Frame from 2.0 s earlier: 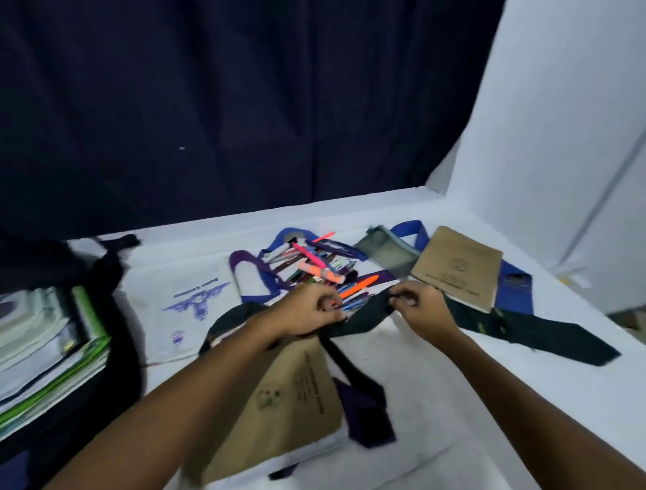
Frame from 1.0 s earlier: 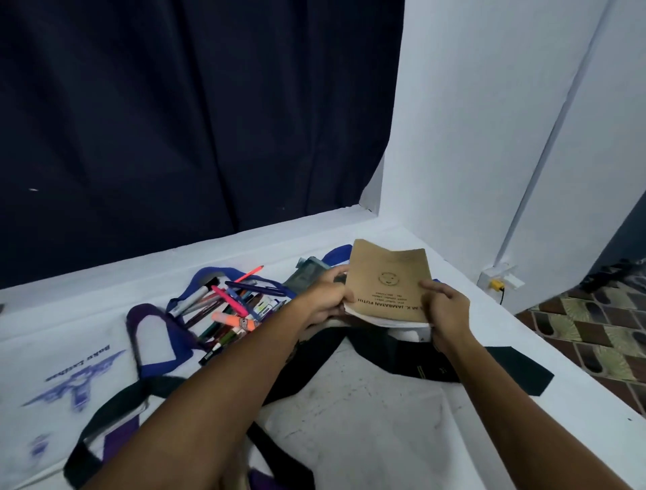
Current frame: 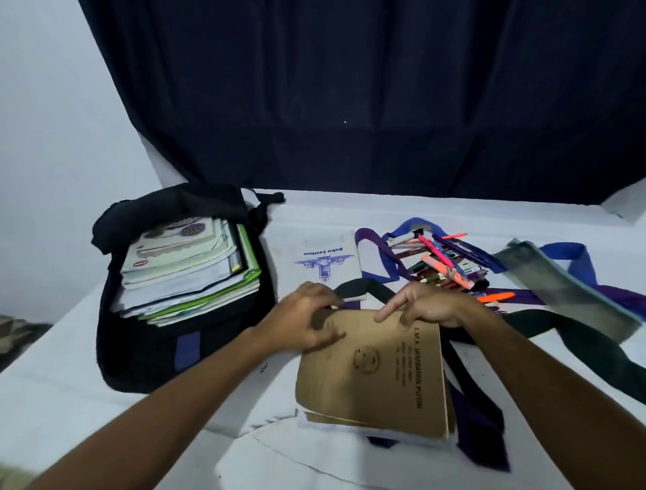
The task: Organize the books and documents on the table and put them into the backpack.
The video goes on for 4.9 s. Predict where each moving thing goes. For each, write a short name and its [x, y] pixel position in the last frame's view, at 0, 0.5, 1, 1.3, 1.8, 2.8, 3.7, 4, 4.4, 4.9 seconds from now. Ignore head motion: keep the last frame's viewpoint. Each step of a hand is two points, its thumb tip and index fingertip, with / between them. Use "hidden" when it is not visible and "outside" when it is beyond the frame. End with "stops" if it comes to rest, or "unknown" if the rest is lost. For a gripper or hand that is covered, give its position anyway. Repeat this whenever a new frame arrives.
brown exercise book: [371, 366] [372, 374] [374, 380] [375, 379] [371, 332] [341, 310] [347, 286] [373, 235] [361, 241] [284, 275]
stack of brown exercise books: [363, 424] [363, 424] [372, 437] [370, 437] hidden hidden hidden hidden hidden hidden
left hand: [344, 330]/[341, 304] [355, 368]/[353, 333] [366, 366]/[368, 326] [369, 364]/[377, 311] [353, 331]/[342, 289] [327, 331]/[309, 259] [331, 322]/[316, 249] [335, 271]/[287, 233] [326, 277]/[300, 234] [222, 301]/[234, 249]
right hand: [402, 328]/[376, 321] [382, 348]/[376, 324] [385, 351]/[378, 321] [397, 334]/[400, 304] [467, 274]/[407, 284] [368, 325]/[364, 286] [372, 315]/[374, 256] [378, 272]/[415, 227] [461, 235]/[459, 234] [347, 272]/[329, 249]

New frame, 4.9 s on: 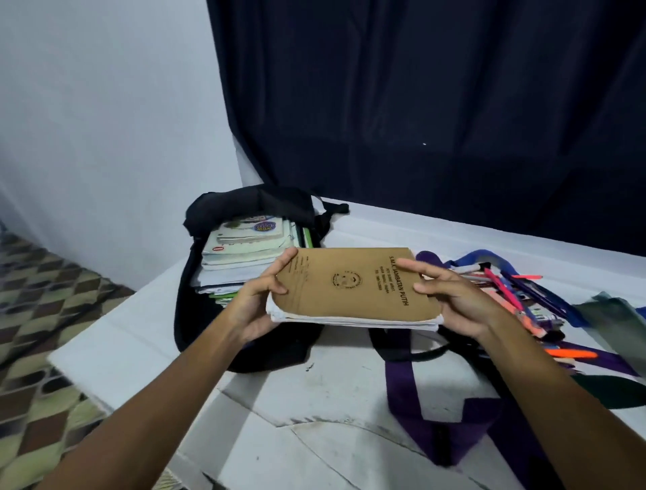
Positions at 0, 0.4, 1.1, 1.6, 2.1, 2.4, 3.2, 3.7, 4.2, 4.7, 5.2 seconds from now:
brown exercise book: [348, 283] [293, 263] [283, 244] [278, 237] [279, 222] [278, 221] [251, 231] [251, 231] [251, 231] [251, 231] hidden
white exercise book with blue print: [377, 282] [377, 282] [377, 282] [377, 282] [377, 282] [377, 282] [378, 280] [383, 267] [312, 221] [259, 220] [245, 224]
black backpack: [247, 273] [247, 273] [246, 288] [250, 281] [249, 273] [248, 277] [244, 262] [244, 262] [252, 279] [247, 266] [243, 264]
left hand: [289, 295]/[304, 250] [220, 264]/[238, 235] [231, 226]/[256, 201] [228, 213]/[256, 184] [228, 200]/[259, 176] [229, 206]/[259, 180] [372, 323]/[378, 295] [370, 289]/[374, 271] [226, 217]/[249, 193] [213, 192]/[247, 179] [214, 198]/[246, 178]
right hand: [411, 291]/[395, 265] [321, 261]/[308, 245] [259, 242]/[289, 230] [240, 234]/[277, 227] [232, 213]/[270, 214] [224, 221]/[255, 212] [404, 295]/[401, 285] [396, 283]/[398, 264] [340, 235]/[327, 215] [278, 221]/[270, 213] [232, 248]/[237, 229]

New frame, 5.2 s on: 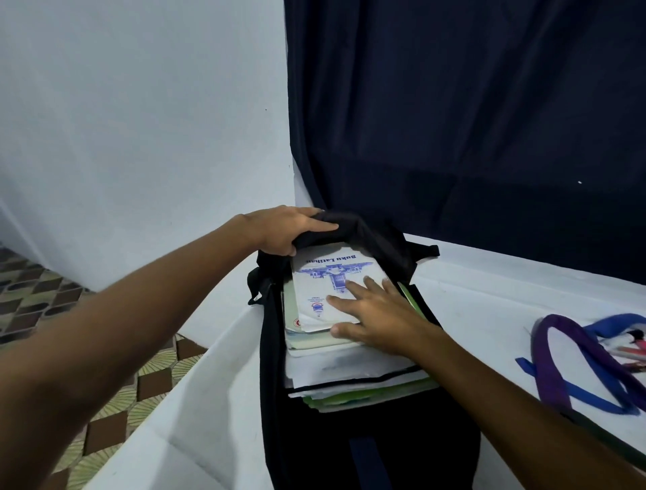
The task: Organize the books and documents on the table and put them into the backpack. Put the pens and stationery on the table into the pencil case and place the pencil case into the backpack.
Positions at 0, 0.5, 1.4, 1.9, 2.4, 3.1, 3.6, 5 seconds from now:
white exercise book with blue print: [333, 283] [327, 272] [334, 280] hidden hidden hidden hidden hidden
black backpack: [358, 359] [361, 355] [361, 336] [368, 371] [366, 382] [419, 355] [422, 339] [413, 313]
left hand: [292, 248]/[335, 222] [296, 246]/[339, 220] [236, 207]/[246, 221] [191, 259]/[256, 280] [303, 365]/[272, 316] [390, 429]/[318, 362] [340, 387]/[352, 305] [405, 362]/[406, 315]
right hand: [332, 327]/[327, 293] [320, 295]/[319, 273] [422, 204]/[407, 226] [505, 245]/[450, 263] [427, 371]/[431, 334] [498, 325]/[516, 298] [384, 419]/[410, 333] [441, 390]/[437, 325]

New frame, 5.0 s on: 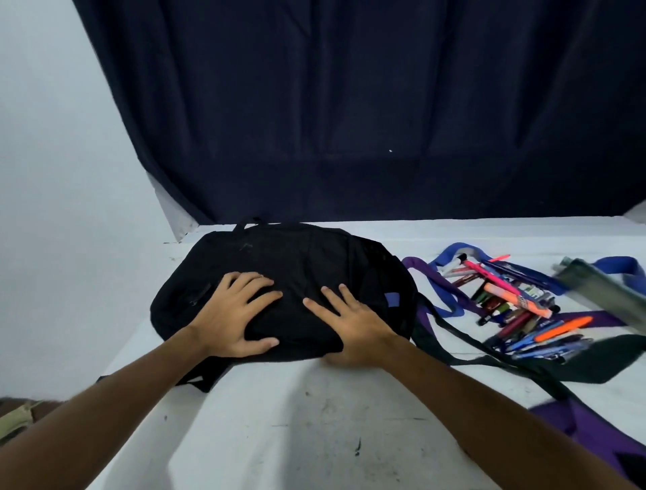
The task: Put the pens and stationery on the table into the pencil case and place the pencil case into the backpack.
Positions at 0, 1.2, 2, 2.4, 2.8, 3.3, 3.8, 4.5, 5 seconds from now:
black backpack: [283, 291] [316, 292] stops
mesh pencil case with blue zipper: [604, 293] outside outside [589, 424] [599, 478] [617, 450] stops
blue pencil: hidden hidden hidden [580, 335] [580, 335] [580, 335] [582, 327] [569, 332] [567, 319]
blue pen with clear cap: hidden hidden hidden hidden [573, 347] [573, 347] [572, 335] [544, 319] [531, 308]
left hand: [280, 335]/[278, 294] [593, 293]/[597, 272] [541, 254]/[519, 249] [473, 406]/[457, 398] [376, 412]/[360, 426] [526, 349]/[522, 343] [532, 339]/[532, 341] [522, 341]/[518, 336] [513, 326]/[509, 328]
right hand: [322, 349]/[306, 295] outside [623, 269]/[622, 259] [530, 406]/[515, 384] [515, 430]/[508, 416] [584, 325]/[576, 331] [585, 319]/[582, 315] [562, 352]/[549, 343] [571, 352]/[560, 348]

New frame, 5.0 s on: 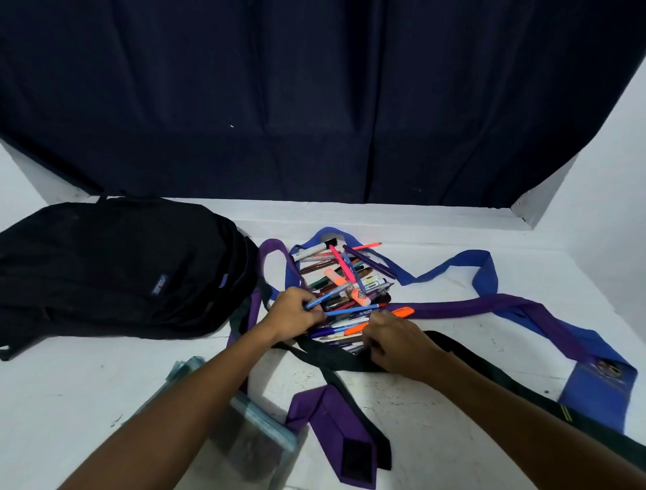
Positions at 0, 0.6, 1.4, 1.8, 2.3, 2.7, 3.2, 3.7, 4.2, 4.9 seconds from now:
mesh pencil case with blue zipper: [240, 439] [240, 439] [240, 439] [240, 439] [240, 439] [240, 439] [240, 439] [240, 439] [217, 466] [142, 473]
orange pen: [384, 319] [384, 319] [374, 316] [370, 302] [371, 319] [364, 306] [362, 280] [355, 282] [298, 353] [253, 375]
blue pencil: [353, 309] [328, 263] [296, 326] [330, 320] [353, 314] [366, 261] [374, 257] [366, 256] [283, 343] [232, 375]
blue pen with clear cap: [327, 296] [274, 257] [304, 255] [314, 248] [289, 241] [355, 276] [357, 268] [352, 267] [278, 339] [230, 374]
black and clear pen: [355, 347] [379, 299] [369, 309] [376, 273] [373, 297] [379, 275] [389, 265] [378, 262] [304, 346] [260, 366]
left hand: [324, 313]/[320, 315] [295, 258]/[300, 261] [306, 268]/[317, 272] [322, 254]/[340, 263] [297, 245]/[311, 246] [344, 291]/[359, 306] [324, 275]/[353, 275] [322, 280]/[351, 278] [228, 375]/[193, 371] [186, 420]/[168, 388]
right hand: [366, 342]/[362, 337] [385, 310]/[388, 309] [372, 311]/[364, 303] [352, 286]/[356, 293] [347, 312]/[347, 316] [349, 277]/[342, 275] [350, 269]/[351, 253] [345, 261]/[336, 257] [270, 338]/[268, 342] [225, 364]/[219, 369]

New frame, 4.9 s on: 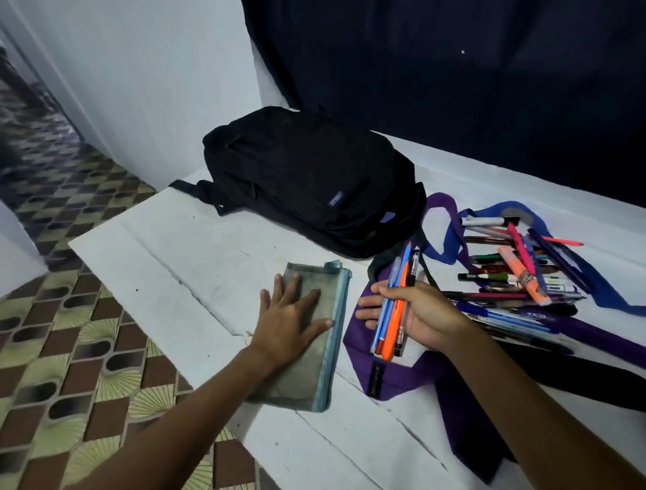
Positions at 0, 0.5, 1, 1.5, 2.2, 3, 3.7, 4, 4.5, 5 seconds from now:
mesh pencil case with blue zipper: [303, 338] [302, 324] [304, 315] [311, 324] [310, 309] [358, 294] stops
orange pen: [397, 313] [377, 311] [360, 329] [345, 335] [317, 298] [330, 287] stops
blue pencil: [392, 303] [372, 297] [350, 308] hidden hidden hidden hidden hidden hidden hidden
blue pen with clear cap: [387, 301] [365, 297] [342, 313] hidden hidden hidden hidden hidden hidden hidden
black and clear pen: [407, 308] [387, 304] [368, 328] [352, 344] hidden hidden hidden hidden hidden hidden
red pencil: [495, 296] [495, 296] [495, 296] [495, 296] [495, 296] [495, 296] [482, 287] [485, 286] [483, 257] [483, 313]
dark purple pen: hidden hidden hidden hidden hidden hidden [537, 306] [549, 301] [554, 291] [533, 332]
left hand: [335, 319]/[317, 287] [312, 277]/[327, 279] [304, 258]/[326, 271] [315, 269]/[337, 275] [318, 279]/[335, 277] [466, 289]/[470, 285] [454, 286]/[463, 290] [470, 284]/[463, 286] [458, 260]/[455, 256] [471, 308]/[477, 306]
right hand: [377, 291]/[369, 292] [358, 288]/[348, 287] [332, 311]/[327, 306] [335, 308]/[318, 297] [363, 238]/[316, 269] [534, 327]/[522, 321] [551, 317]/[549, 315] [563, 315]/[560, 314] [546, 301]/[547, 306] [516, 334]/[515, 327]

